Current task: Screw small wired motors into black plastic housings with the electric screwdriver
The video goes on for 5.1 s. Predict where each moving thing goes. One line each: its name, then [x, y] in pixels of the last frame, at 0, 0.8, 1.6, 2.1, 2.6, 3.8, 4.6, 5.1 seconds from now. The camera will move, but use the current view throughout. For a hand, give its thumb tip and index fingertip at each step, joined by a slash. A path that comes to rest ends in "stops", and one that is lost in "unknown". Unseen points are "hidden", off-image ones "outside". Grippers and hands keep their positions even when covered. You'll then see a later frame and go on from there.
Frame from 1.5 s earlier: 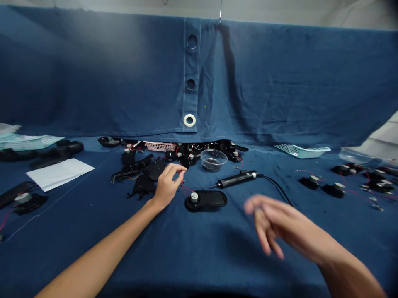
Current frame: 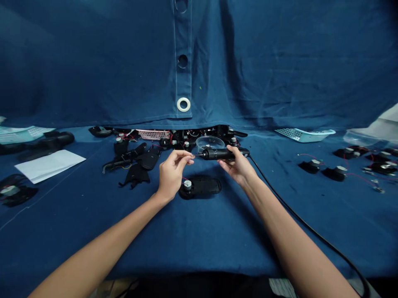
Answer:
black corded electric screwdriver: [224, 154] [221, 154] [221, 155] [240, 150] [240, 151] [228, 141] [220, 140] [201, 141]
left hand: [190, 156]/[190, 155] [189, 157]/[188, 155] [191, 162]/[189, 157] [194, 196]/[198, 172] [198, 197]/[201, 178] stops
right hand: [227, 147]/[227, 151] [225, 145]/[219, 153] [221, 147]/[215, 148] [238, 143]/[235, 144] [238, 144]/[235, 144] [219, 141]/[223, 147] [208, 147]/[215, 148] [190, 155]/[196, 147]

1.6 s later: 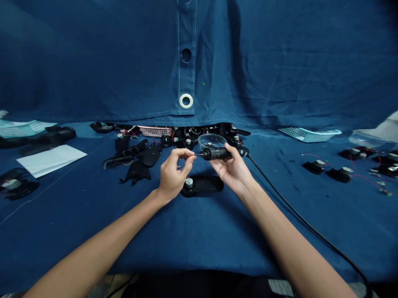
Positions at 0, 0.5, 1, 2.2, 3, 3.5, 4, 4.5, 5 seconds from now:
black corded electric screwdriver: [225, 153] [244, 148] [244, 149] [232, 139] [224, 137] [204, 138] [198, 136] stops
left hand: [193, 160]/[191, 155] [195, 194]/[199, 169] [199, 195]/[202, 176] [198, 199]/[200, 176] [198, 198]/[200, 176] [197, 197]/[200, 176] [197, 198]/[199, 174] [198, 198]/[199, 173] [202, 194]/[203, 173]
right hand: [225, 145]/[218, 146] [242, 141]/[239, 142] [241, 142]/[239, 142] [223, 139]/[226, 145] [211, 144]/[218, 146] [192, 152]/[199, 144] [184, 144]/[193, 143] stops

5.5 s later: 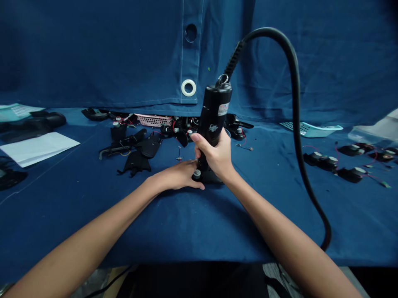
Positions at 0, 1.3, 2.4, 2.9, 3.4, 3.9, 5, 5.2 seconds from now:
black corded electric screwdriver: [212, 124] [216, 126] [215, 126] [216, 126] [217, 126] [217, 125] [223, 127] [230, 130]
right hand: [192, 135]/[203, 136] [196, 132]/[203, 134] [195, 129]/[205, 136] [197, 128]/[206, 137] [197, 129]/[206, 136] [196, 130]/[206, 137] [199, 163]/[201, 162] [200, 169]/[201, 169]

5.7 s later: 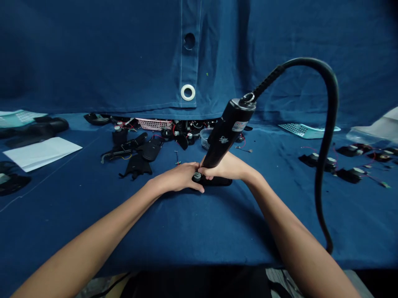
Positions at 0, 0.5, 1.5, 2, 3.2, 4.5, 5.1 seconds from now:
black corded electric screwdriver: [226, 136] [256, 133] [236, 156] stops
black oblong plastic housing with wired motor: [212, 180] [212, 177] [197, 153] [196, 148] [200, 147] [197, 141] [192, 154]
left hand: [207, 191]/[206, 175] [207, 190]/[207, 170] [187, 158]/[187, 144] [187, 152]/[183, 133] [191, 149]/[180, 139] [189, 149]/[177, 138] [182, 151]/[174, 134]
right hand: [202, 172]/[202, 174] [224, 140]/[220, 144] [217, 155]/[210, 162] unknown

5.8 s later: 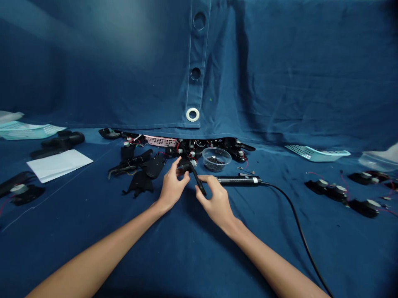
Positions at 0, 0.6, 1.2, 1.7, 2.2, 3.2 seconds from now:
black oblong plastic housing with wired motor: [196, 176] [193, 179] [193, 182] [203, 177] [266, 149] [245, 152]
blue curtain with eyelets: [208, 70] [208, 70] [208, 70] [208, 70] [208, 70] [217, 67]
left hand: [187, 173]/[182, 157] [189, 174]/[186, 162] [187, 177]/[186, 162] [193, 174]/[187, 164] [192, 156]/[192, 152] [208, 113]/[208, 111]
right hand: [199, 188]/[196, 180] [195, 193]/[194, 179] [193, 199]/[191, 181] [207, 184]/[204, 177] [273, 157]/[271, 156] [247, 158]/[244, 154]

